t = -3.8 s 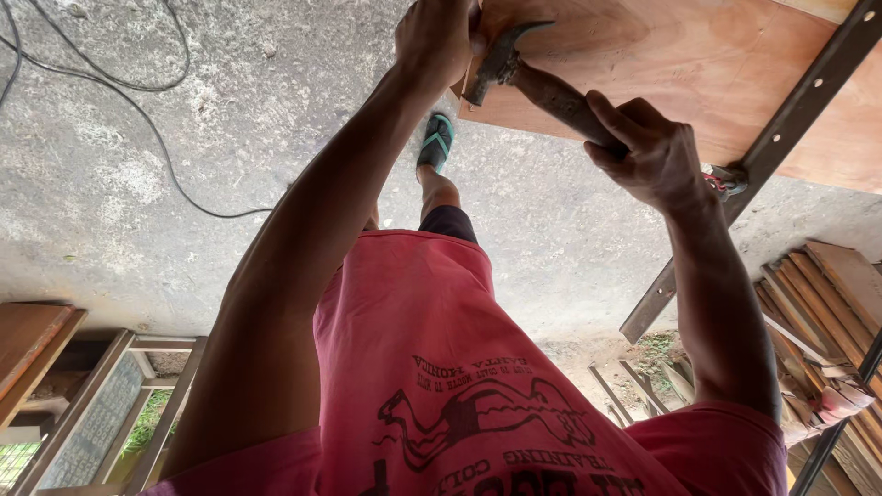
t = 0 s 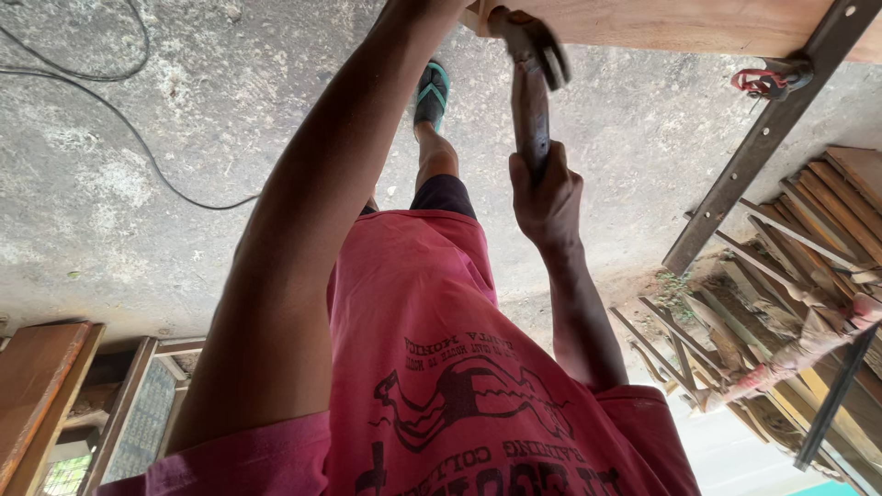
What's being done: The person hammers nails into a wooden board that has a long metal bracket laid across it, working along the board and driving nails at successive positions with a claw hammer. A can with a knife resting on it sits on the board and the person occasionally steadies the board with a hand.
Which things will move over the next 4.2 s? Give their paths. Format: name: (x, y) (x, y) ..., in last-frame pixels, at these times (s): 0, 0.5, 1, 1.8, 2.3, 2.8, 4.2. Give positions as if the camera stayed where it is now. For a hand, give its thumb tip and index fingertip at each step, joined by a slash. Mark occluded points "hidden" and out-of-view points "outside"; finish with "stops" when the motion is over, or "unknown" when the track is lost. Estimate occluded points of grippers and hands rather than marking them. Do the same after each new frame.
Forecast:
claw hammer with wooden handle: (531, 94) (549, 152) (515, 158) (425, 148) (404, 129) (435, 166) (444, 125)
right hand: (524, 163)/(545, 157) (514, 191)/(546, 163) (501, 217)/(473, 193) (384, 163)/(359, 139) (352, 126)/(327, 106) (379, 167)/(418, 182) (389, 142)/(408, 164)

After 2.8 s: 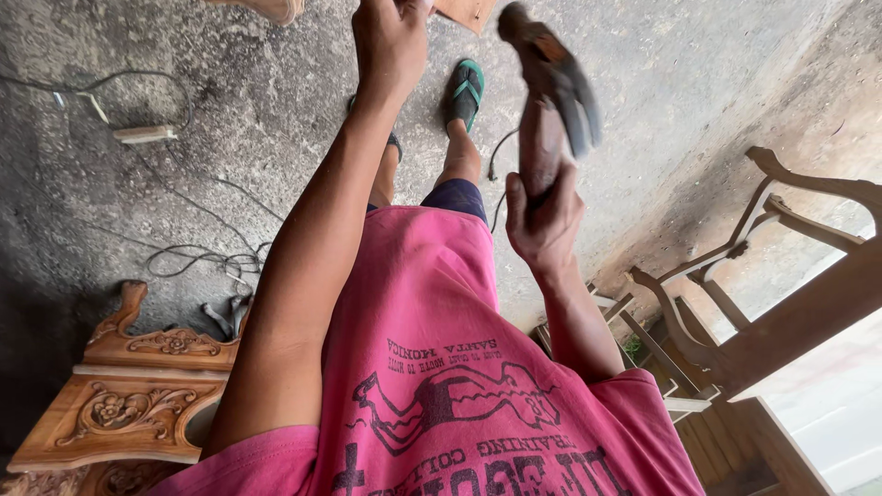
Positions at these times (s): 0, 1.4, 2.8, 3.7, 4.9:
claw hammer with wooden handle: (543, 121) (518, 85) (700, 49) outside outside
right hand: (513, 170)/(546, 146) (502, 144)/(528, 138) (676, 96)/(668, 116) outside outside

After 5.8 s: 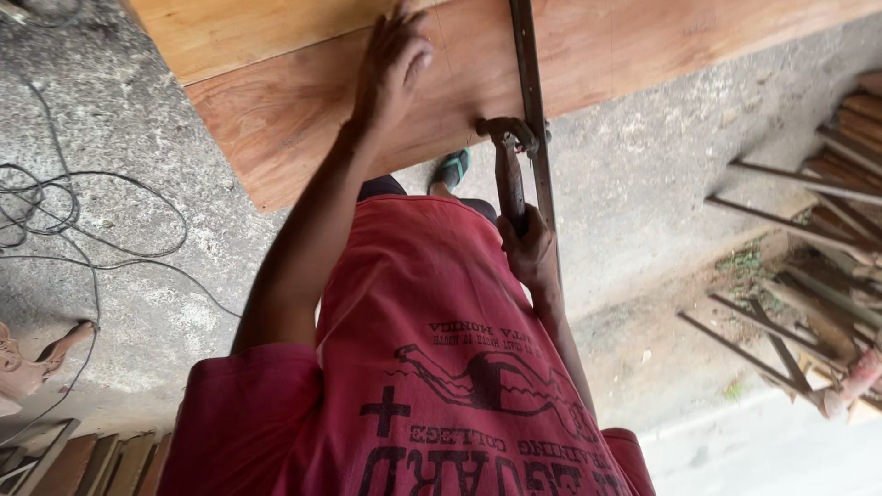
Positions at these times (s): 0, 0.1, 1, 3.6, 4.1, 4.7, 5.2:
claw hammer with wooden handle: (509, 171) (510, 174) (519, 175) (514, 123) (498, 98) (502, 97) (513, 95)
left hand: (435, 67)/(431, 66) (445, 97)/(442, 95) (447, 86)/(446, 75) unknown
right hand: (502, 217)/(510, 215) (504, 219)/(512, 218) (515, 218)/(527, 214) (505, 183)/(523, 157) (494, 153)/(513, 138) (501, 156)/(522, 137) (502, 157)/(524, 137)

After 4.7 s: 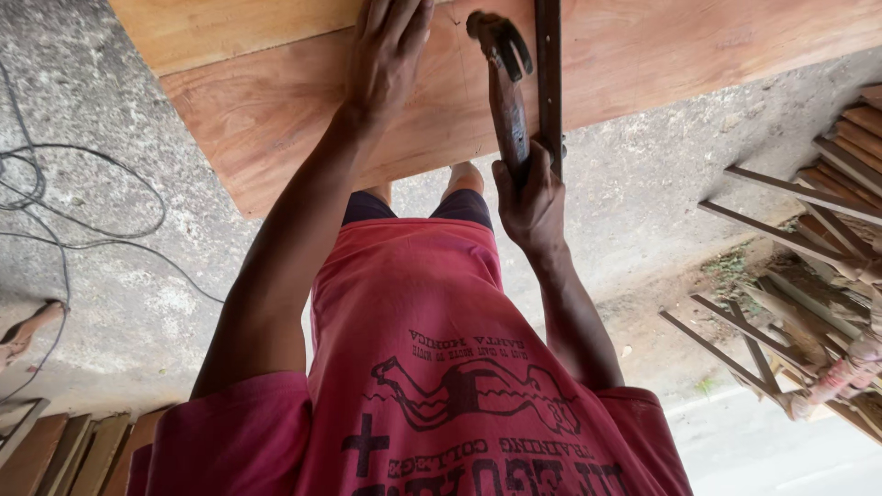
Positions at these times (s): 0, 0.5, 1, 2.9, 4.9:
claw hammer with wooden handle: (506, 96) (518, 95) (495, 94) (555, 95) hidden
left hand: (426, 25)/outside (460, 30)/(450, 31) (452, 32)/(449, 29) (460, 29)/outside (453, 77)/outside
right hand: (502, 162)/(525, 141) (503, 164)/(528, 142) (495, 162)/(517, 143) (541, 161)/(530, 158) unknown

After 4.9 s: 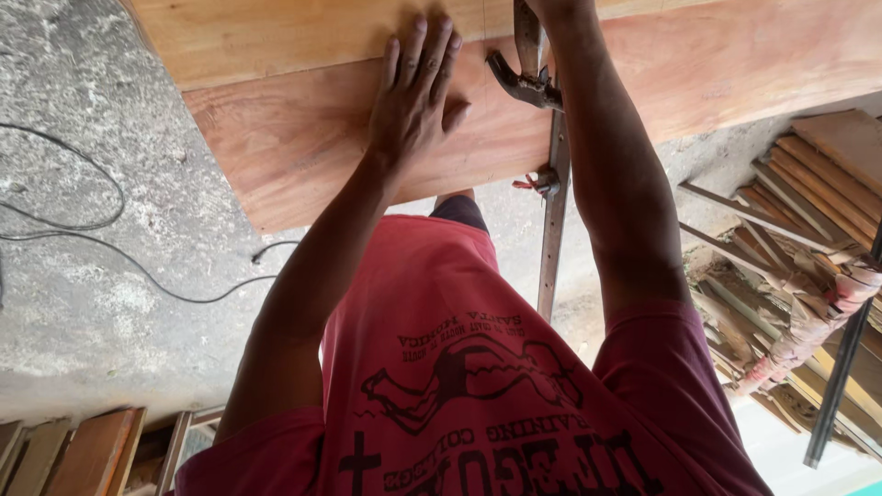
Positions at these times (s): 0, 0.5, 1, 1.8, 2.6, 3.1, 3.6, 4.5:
claw hammer with wooden handle: hidden hidden (525, 23) (533, 21) (497, 96) (524, 77) (592, 60) (615, 22)
left hand: (472, 105)/(454, 29) (466, 99)/(451, 31) (479, 97)/(472, 0) (494, 110)/outside (489, 66)/outside (472, 116)/(487, 10) outside (466, 123)/(445, 35)

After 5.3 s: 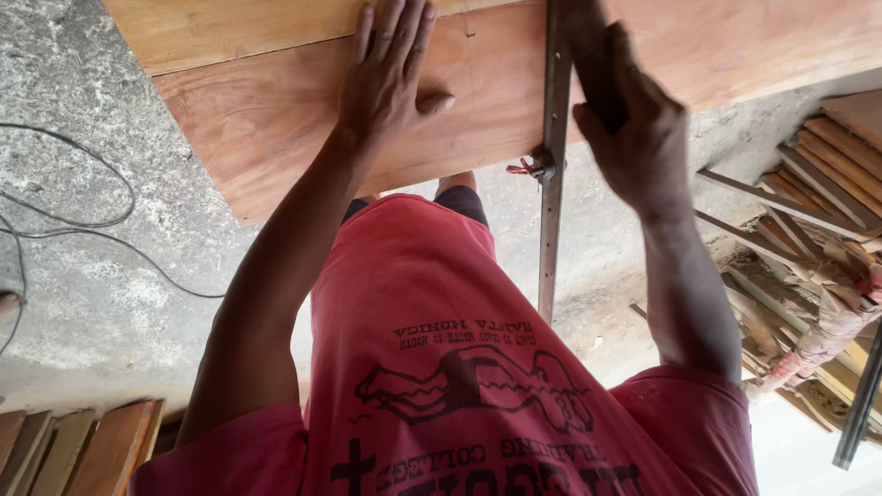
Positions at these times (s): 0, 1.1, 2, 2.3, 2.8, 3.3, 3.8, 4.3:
claw hammer with wooden handle: (590, 52) (510, 107) (546, 95) (549, 96) (515, 103) (551, 121) (501, 102) (533, 118)
right hand: (581, 104)/(622, 33) (509, 164)/(538, 141) (553, 132)/(534, 154) (548, 136)/(535, 156) (509, 166)/(529, 149) (515, 163)/(538, 146) (502, 164)/(524, 148) (502, 166)/(529, 147)

